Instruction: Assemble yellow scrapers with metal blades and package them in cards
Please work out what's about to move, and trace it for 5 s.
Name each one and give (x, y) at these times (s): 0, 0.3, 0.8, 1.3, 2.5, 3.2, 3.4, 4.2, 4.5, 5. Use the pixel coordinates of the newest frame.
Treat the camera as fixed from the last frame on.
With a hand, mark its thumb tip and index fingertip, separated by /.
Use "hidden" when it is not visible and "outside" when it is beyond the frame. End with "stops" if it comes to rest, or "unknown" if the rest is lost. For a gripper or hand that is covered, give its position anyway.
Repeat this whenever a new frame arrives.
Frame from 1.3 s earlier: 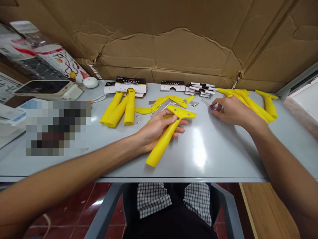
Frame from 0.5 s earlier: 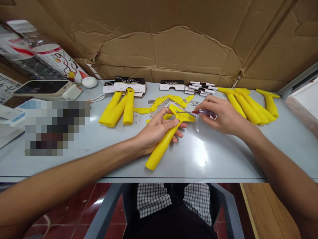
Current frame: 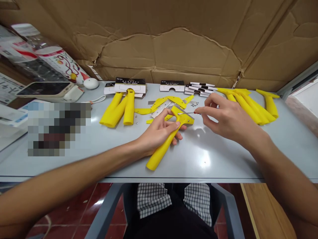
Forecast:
right hand: (205, 114)/(196, 114) (207, 113)/(199, 118) (202, 109)/(196, 106) (199, 116)/(197, 120) (199, 113)/(204, 117) (202, 109)/(208, 113) (206, 111)/(199, 117) (201, 114)/(202, 116) stops

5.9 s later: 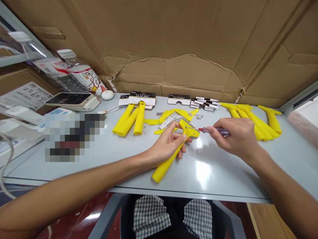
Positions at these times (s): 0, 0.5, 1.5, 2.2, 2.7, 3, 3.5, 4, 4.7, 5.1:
screwdriver with clear purple handle: (210, 131) (210, 131) (207, 129) (203, 127) stops
left hand: (190, 134)/(182, 132) (189, 134)/(182, 132) (189, 133)/(179, 131) (187, 129)/(178, 127) (188, 129)/(179, 128) (187, 128)/(178, 128) (187, 129)/(179, 128) (186, 128)/(177, 127) stops
right hand: (206, 128)/(215, 133) (205, 128)/(212, 133) (208, 129)/(206, 131) (204, 128)/(205, 128) (206, 132)/(206, 128) (205, 128)/(208, 127) (205, 128)/(209, 128) (204, 129)/(208, 131) stops

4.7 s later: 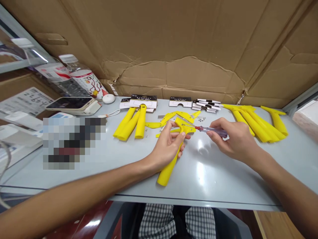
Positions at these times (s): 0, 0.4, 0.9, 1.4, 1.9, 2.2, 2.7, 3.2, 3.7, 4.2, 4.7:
right hand: (208, 131)/(212, 131) (208, 130)/(212, 133) (212, 129)/(209, 134) (214, 130)/(208, 136) (207, 132)/(207, 128) (208, 130)/(208, 128) (207, 133)/(209, 130) (208, 131)/(209, 130) (208, 130)/(209, 130) (207, 131)/(210, 130) (209, 134)/(203, 130)

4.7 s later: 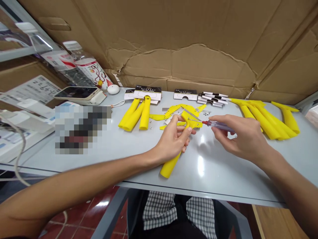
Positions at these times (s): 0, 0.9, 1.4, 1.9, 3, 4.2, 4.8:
yellow scraper with metal blade: (180, 145) (180, 146) (180, 146) (179, 146) (180, 142) (194, 137) (201, 131)
screwdriver with clear purple handle: (214, 123) (212, 130) (213, 127) (216, 125) (222, 120) (222, 132) (222, 132)
left hand: (193, 127)/(186, 124) (196, 128)/(186, 125) (196, 127)/(186, 125) (196, 129)/(187, 126) (192, 125)/(191, 124) (197, 119)/(190, 120) (197, 116)/(194, 115)
right hand: (215, 128)/(209, 124) (214, 133)/(203, 127) (216, 132)/(203, 126) (216, 127)/(206, 124) (219, 123)/(215, 121) (193, 140)/(191, 139) (200, 133)/(200, 134)

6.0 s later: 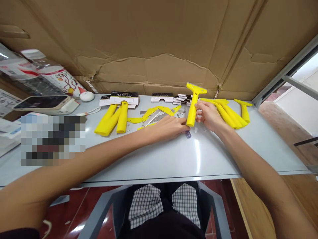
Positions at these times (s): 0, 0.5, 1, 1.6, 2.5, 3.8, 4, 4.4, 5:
yellow scraper with metal blade: (193, 106) (192, 107) (193, 105) (200, 98) (198, 99) (187, 105) (184, 111) (181, 118) (171, 137)
black and white packaging card: (162, 98) (174, 95) (185, 93) (169, 106) (175, 121) (174, 127) (175, 132) (177, 135) (172, 122)
left hand: (183, 133)/(189, 136) (180, 93)/(178, 95) (185, 91)/(180, 87) (161, 109)/(155, 112) (164, 121)/(158, 128) (165, 117)/(166, 121) (166, 120)/(164, 127) (170, 122)/(168, 128) (163, 115)/(161, 121)
right hand: (191, 105)/(196, 108) (190, 107)/(194, 108) (192, 106)/(197, 107) (196, 99)/(201, 101) (192, 101)/(198, 102) (181, 114)/(186, 110) (178, 118)/(183, 107) (178, 115)/(184, 108) (179, 112)/(181, 109)

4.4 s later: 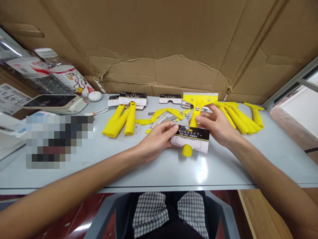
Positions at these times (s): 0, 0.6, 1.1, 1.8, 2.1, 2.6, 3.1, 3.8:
yellow scraper with metal blade: (194, 121) (183, 141) (173, 142) (180, 142) (181, 146) stops
black and white packaging card: (190, 139) (185, 125) (178, 117) (175, 118) (177, 125) (177, 128) stops
left hand: (182, 125)/(179, 131) (175, 117)/(173, 123) (167, 110)/(165, 116) (165, 112)/(167, 112) (166, 119)/(173, 123) (166, 121)/(174, 122) (169, 156)/(170, 141) (174, 147)/(173, 139)
right hand: (193, 118)/(197, 110) (194, 115)/(194, 112) (183, 130)/(186, 112) (177, 144)/(189, 109) (181, 145)/(176, 138) (185, 142)/(181, 139) (191, 155)/(190, 139) (191, 155)/(190, 139)

